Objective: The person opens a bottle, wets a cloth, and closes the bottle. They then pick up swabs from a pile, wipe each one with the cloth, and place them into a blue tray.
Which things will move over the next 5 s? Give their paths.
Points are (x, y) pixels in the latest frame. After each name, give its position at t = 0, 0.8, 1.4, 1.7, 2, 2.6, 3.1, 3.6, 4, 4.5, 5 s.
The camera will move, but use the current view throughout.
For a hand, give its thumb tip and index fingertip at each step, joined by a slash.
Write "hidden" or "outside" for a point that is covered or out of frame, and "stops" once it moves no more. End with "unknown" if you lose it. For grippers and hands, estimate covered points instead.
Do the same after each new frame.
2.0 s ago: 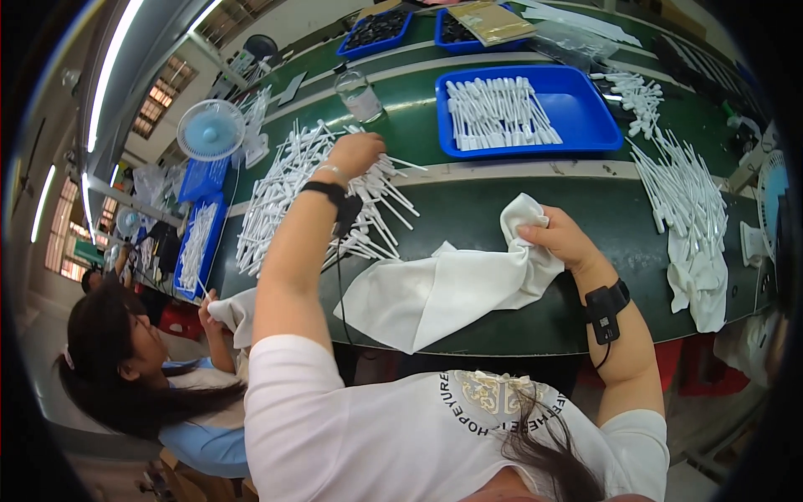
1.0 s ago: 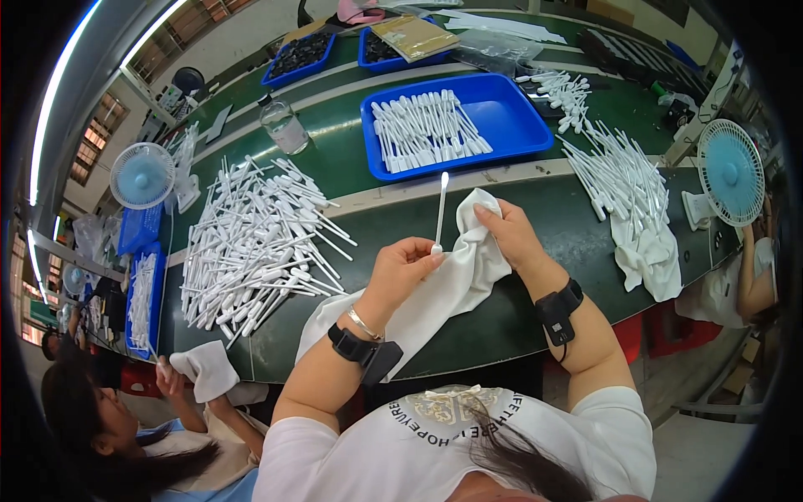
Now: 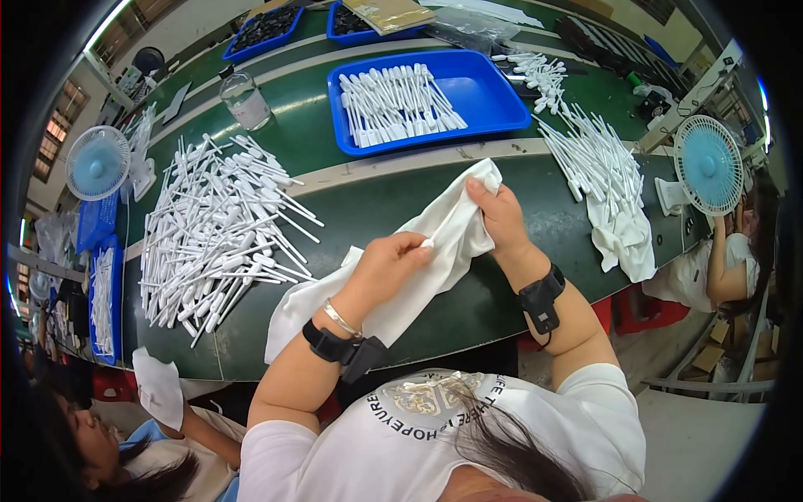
white wiping cloth: (427, 274) (406, 295) (395, 304) (395, 295) (400, 299) (422, 302) (400, 283) (373, 289) (373, 291) (387, 282) (417, 284)
white plastic swab: (444, 222) (454, 207) (392, 231) (359, 219) (393, 231) (447, 230) hidden hidden hidden hidden hidden
white plastic swab: hidden hidden hidden hidden hidden hidden hidden hidden (288, 182) (390, 167) (452, 205)
left hand: (426, 248)/(428, 244) (415, 245)/(412, 215) (396, 226)/(405, 222) (350, 206)/(363, 196) (393, 229)/(391, 212) (437, 261)/(451, 255) (389, 100)/(404, 99) (281, 167)/(290, 166) (282, 183)/(284, 178) (339, 181)/(340, 169) (427, 240)/(424, 230)
right hand: (470, 188)/(459, 188) (430, 223)/(420, 223) (410, 252)/(408, 248) (433, 222)/(424, 227) (414, 254)/(405, 253) (438, 197)/(427, 207) (426, 233)/(421, 217) (427, 222)/(428, 214) (429, 214)/(426, 208) (441, 202)/(428, 202) (441, 208)/(432, 208)

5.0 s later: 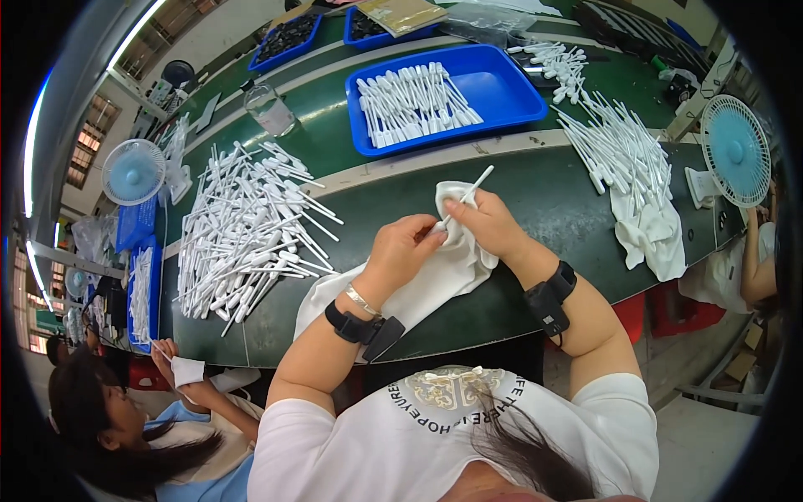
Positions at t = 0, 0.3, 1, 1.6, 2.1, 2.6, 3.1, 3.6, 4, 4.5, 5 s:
white wiping cloth: (429, 279) (431, 278) (419, 278) (438, 259) (438, 256) (428, 264) (409, 288) (407, 283) (404, 293) (409, 283) (393, 280)
white plastic swab: (464, 200) (460, 202) (439, 186) (448, 222) (433, 231) (446, 180) (408, 222) (368, 201) (404, 212) (387, 225) hidden
left hand: (440, 235)/(437, 225) (439, 241)/(434, 237) (435, 227)/(433, 226) (434, 240)/(432, 240) (422, 235)/(428, 243) (425, 224)/(432, 221) (390, 203)/(399, 192) (358, 189)/(370, 196) (410, 211)/(413, 221) (369, 218)/(376, 221) (417, 101)/(434, 93)
right hand: (451, 203)/(443, 203) (446, 212)/(440, 211) (448, 222)/(441, 212) (475, 187)/(465, 180) (479, 182)/(472, 174) (469, 186)/(457, 183) (434, 239)/(429, 228) (442, 230)/(435, 226) (419, 245)/(412, 233) (431, 229)/(425, 235) (440, 200)/(430, 210)

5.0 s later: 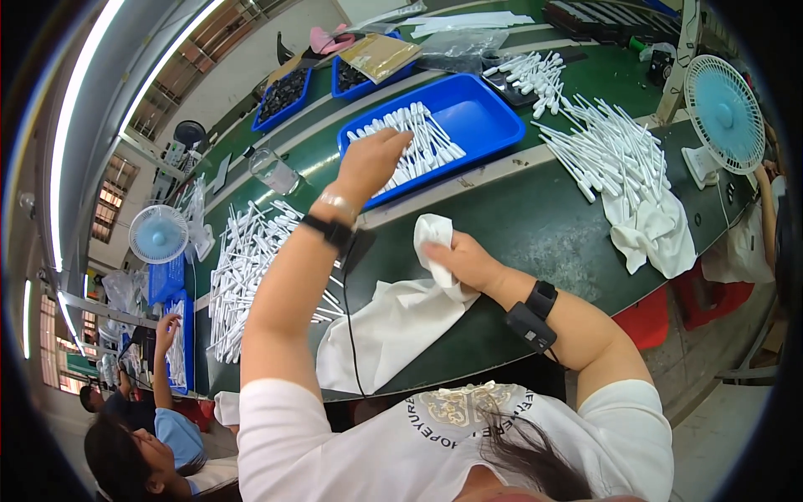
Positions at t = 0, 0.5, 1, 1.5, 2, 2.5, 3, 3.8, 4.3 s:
white wiping cloth: (395, 320) (394, 321) (383, 334) (389, 328) (422, 318) (432, 304) (430, 324) (437, 293) (416, 335)
white plastic swab: hidden hidden hidden (320, 225) (416, 224) (421, 231) (444, 240) (432, 273) (434, 228)
left hand: (395, 152)/(409, 141) (382, 146)/(389, 137) (297, 241)/(305, 237) (304, 237)/(305, 235) (408, 269)/(416, 269) (420, 268)/(427, 269) (429, 283)/(429, 274) (419, 284)/(431, 289) (420, 284)/(400, 242)
right hand: (429, 242)/(423, 252) (424, 269)/(429, 254) (441, 275)/(433, 265) (440, 272)/(434, 263) (439, 255)/(441, 250) (447, 237)/(442, 224) (433, 271)/(432, 262) (467, 210)/(459, 212) (424, 267)/(419, 266)

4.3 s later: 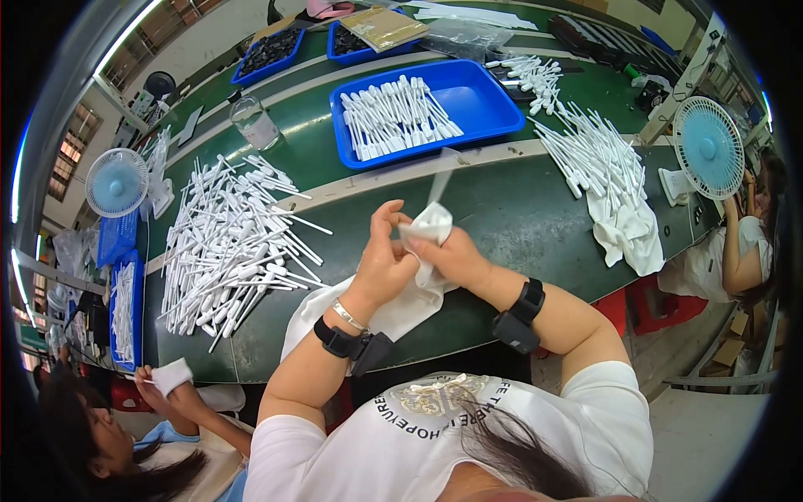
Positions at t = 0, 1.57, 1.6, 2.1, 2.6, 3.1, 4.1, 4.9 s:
white wiping cloth: (404, 305) (411, 306) (411, 304) (454, 287) (391, 284) (381, 296) (372, 299) (404, 303)
white plastic swab: (435, 195) (430, 263) (430, 264) (459, 295) hidden hidden hidden hidden
white plastic swab: hidden hidden hidden hidden hidden hidden (305, 224) (430, 227)
left hand: (415, 250)/(400, 203) (421, 260)/(430, 252) (424, 263)/(433, 255) (448, 289)/(463, 288) (382, 105)/(392, 100) (346, 132)/(355, 117) (280, 211)/(284, 205) (411, 267)/(412, 265)
right hand: (421, 233)/(411, 233) (429, 219)/(412, 227) (427, 222)/(412, 230) (445, 203)/(444, 235) (440, 208)/(435, 205) (439, 236)/(442, 223) (427, 239)/(419, 228) (427, 228)/(418, 217)

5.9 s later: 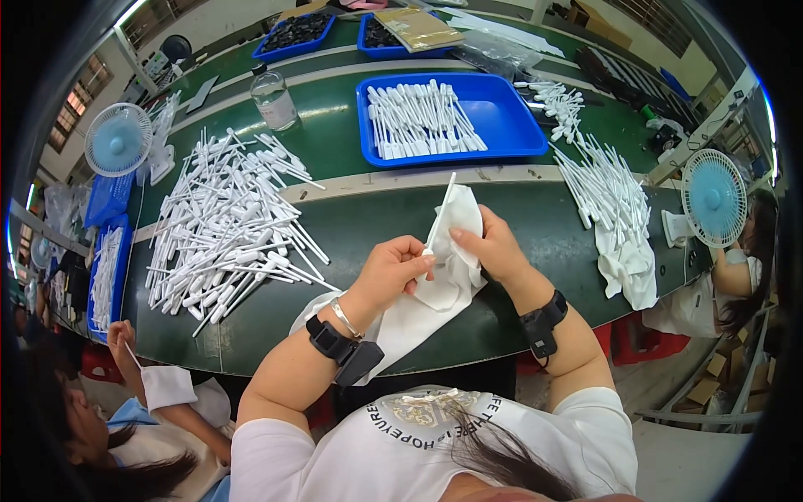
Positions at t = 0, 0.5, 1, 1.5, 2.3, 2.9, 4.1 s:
white wiping cloth: (427, 295) (430, 289) (451, 307) (394, 311) (380, 309) (376, 306) (427, 304)
white plastic swab: (439, 217) (446, 215) (605, 208) hidden hidden hidden hidden
white plastic swab: hidden hidden hidden hidden hidden (304, 222) (457, 232)
left hand: (431, 257)/(428, 260) (434, 260)/(432, 263) (612, 201)/(605, 208) (582, 185)/(576, 189) (273, 212)/(279, 208) (278, 219)/(286, 211) (441, 268)/(434, 274)
right hand: (456, 232)/(454, 215) (443, 231)/(440, 221) (449, 250)/(442, 228) (417, 242)/(407, 228) (440, 236)/(433, 224) (438, 236)/(431, 224) (448, 238)/(435, 234)

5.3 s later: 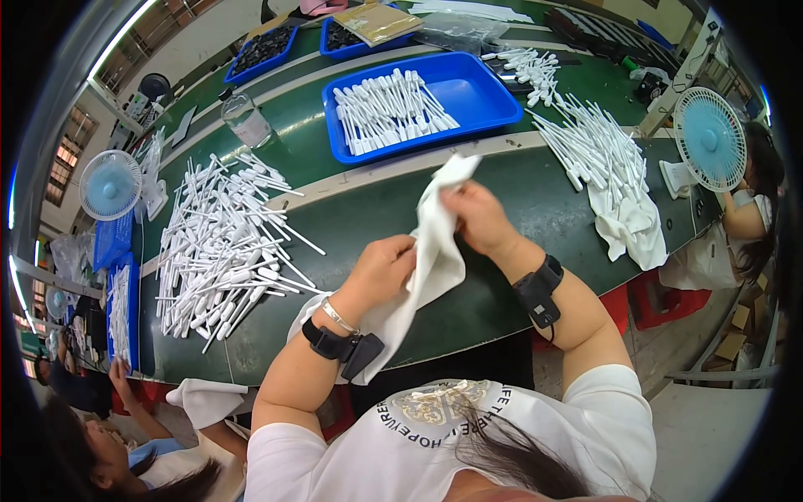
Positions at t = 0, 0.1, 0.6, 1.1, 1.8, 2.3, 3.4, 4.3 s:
white wiping cloth: (424, 270) (408, 298) (421, 256) (407, 287) (392, 297) (396, 311) (381, 290) (373, 303)
white plastic swab: (433, 213) (419, 212) (421, 214) (420, 192) (367, 219) (376, 219) (405, 102) hidden
left hand: (413, 257)/(416, 258) (409, 256)/(415, 260) (404, 243)/(406, 239) (408, 237)/(414, 230) (344, 204)/(361, 209) (371, 214)/(382, 222) (400, 99)/(401, 102) (264, 210)/(266, 213)
right hand: (440, 198)/(428, 190) (421, 224)/(409, 217) (451, 185)/(442, 179) (445, 191)/(428, 192) (413, 241)/(407, 246) (400, 251)/(401, 243) (420, 203)/(412, 216) (411, 222)/(404, 217)

